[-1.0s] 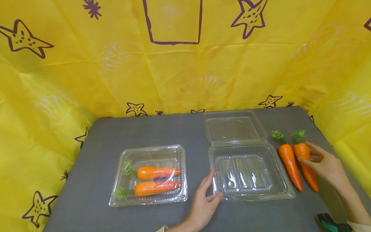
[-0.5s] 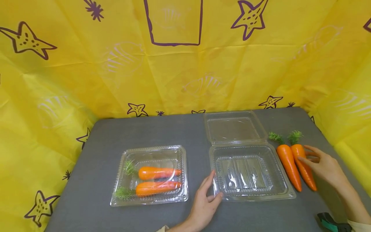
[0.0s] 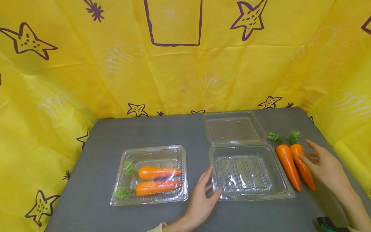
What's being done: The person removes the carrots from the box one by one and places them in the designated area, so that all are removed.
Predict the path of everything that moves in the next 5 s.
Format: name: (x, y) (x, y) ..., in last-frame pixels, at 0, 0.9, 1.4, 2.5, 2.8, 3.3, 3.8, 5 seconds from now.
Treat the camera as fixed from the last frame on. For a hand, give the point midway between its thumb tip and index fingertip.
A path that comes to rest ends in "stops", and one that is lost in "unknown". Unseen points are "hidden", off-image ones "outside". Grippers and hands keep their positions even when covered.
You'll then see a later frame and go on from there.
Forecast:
left hand: (216, 179) (191, 162) (166, 153) (124, 156) (111, 157) (116, 169) (121, 179) (123, 189)
right hand: (302, 149) (273, 141) (260, 139) (235, 143) (224, 149) (198, 159) (181, 171) (177, 183)

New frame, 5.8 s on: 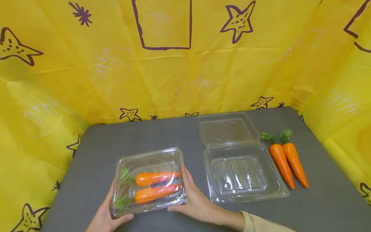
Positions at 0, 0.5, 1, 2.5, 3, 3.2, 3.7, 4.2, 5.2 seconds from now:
clear plastic clamshell box: (149, 180) (149, 179) (148, 178) (147, 175) stops
left hand: (120, 197) (118, 195) (114, 194) (108, 191) stops
right hand: (173, 187) (173, 186) (172, 186) (175, 188) (177, 199) (177, 200) (177, 200) (177, 198) (177, 194)

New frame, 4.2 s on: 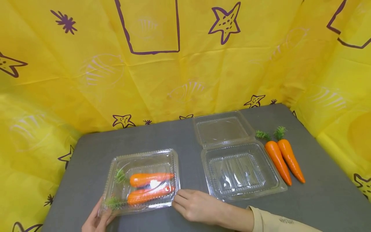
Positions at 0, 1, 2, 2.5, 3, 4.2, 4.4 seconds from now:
right hand: (174, 204) (173, 200) (175, 197) (173, 194) (170, 204) (170, 200) (168, 197)

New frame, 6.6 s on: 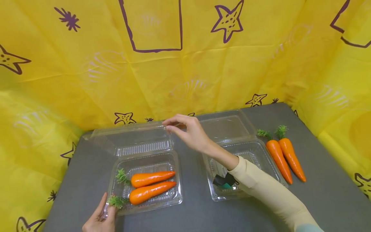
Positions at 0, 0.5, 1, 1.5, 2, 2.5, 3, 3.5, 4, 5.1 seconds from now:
right hand: (162, 127) (164, 120) (167, 119) (170, 122) (171, 128) (172, 133) (169, 131) (151, 140) (143, 155) (144, 182)

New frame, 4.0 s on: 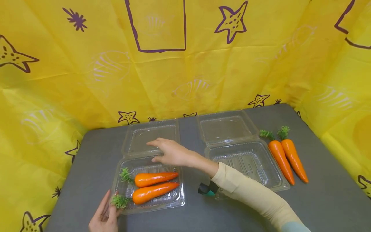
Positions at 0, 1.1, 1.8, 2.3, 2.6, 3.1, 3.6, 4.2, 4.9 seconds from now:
orange toy carrot with green top: (152, 179) (151, 179) (151, 178) (149, 170) (150, 168) (152, 160) (158, 156) (165, 149) (181, 140)
right hand: (146, 153) (146, 180) (144, 178) (143, 170) (143, 167) (146, 159) (153, 153) (162, 148) (178, 135)

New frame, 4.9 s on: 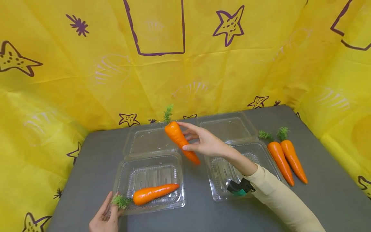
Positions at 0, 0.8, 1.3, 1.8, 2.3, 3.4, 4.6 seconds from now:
orange toy carrot with green top: (180, 140) (209, 124) (237, 111) (252, 116) (267, 122) (300, 140) (301, 155)
right hand: (177, 136) (209, 120) (239, 106) (255, 110) (271, 117) (302, 135) (306, 149)

